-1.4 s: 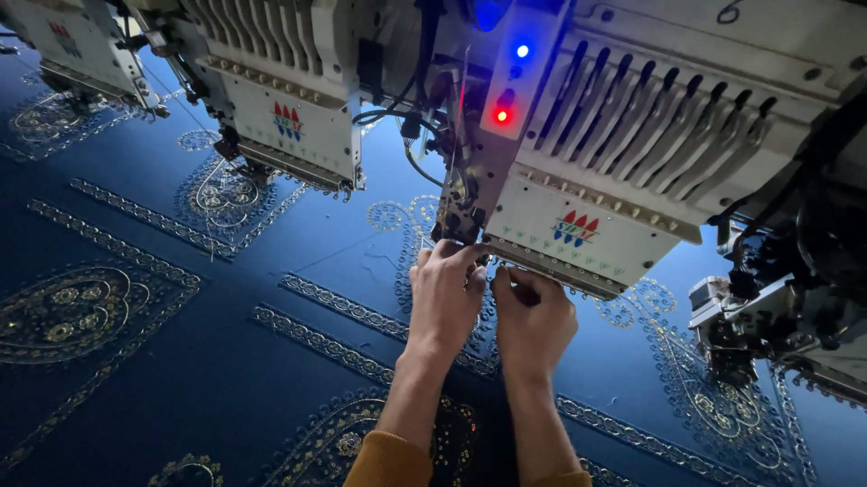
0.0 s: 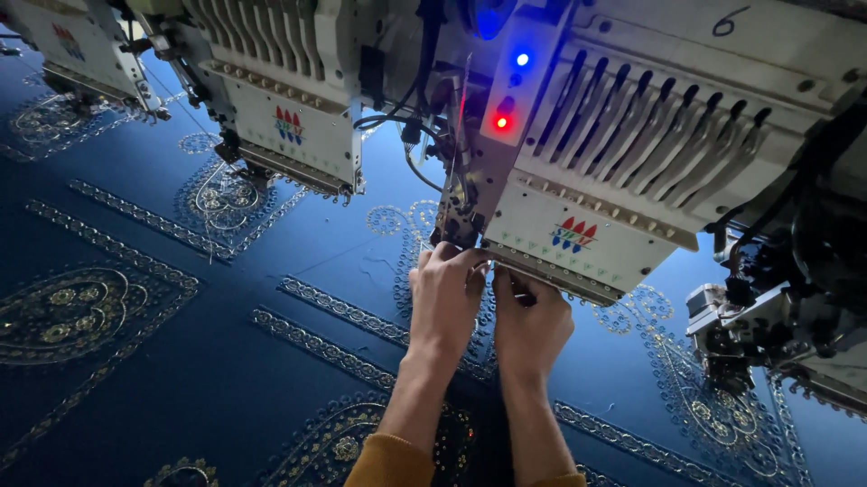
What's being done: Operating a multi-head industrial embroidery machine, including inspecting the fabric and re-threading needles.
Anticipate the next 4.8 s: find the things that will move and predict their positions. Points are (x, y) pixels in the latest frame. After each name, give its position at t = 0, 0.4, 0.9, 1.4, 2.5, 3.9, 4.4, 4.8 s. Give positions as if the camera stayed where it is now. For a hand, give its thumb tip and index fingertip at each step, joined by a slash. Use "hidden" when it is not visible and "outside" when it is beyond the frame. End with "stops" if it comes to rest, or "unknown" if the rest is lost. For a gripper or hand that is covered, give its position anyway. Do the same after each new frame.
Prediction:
thin embroidery thread: (489, 271) (488, 269) (412, 272) (311, 275) (393, 274) hidden hidden hidden
left hand: (484, 268)/(493, 254) (484, 279)/(479, 267) (304, 250)/(307, 246) (277, 257)/(279, 261) (374, 280)/(381, 277) (368, 402)/(345, 398) unknown
right hand: (507, 266)/(508, 266) (513, 286)/(503, 278) (496, 296)/(501, 264) (500, 306)/(484, 272) (481, 288)/(469, 286) (503, 360)/(492, 309) unknown

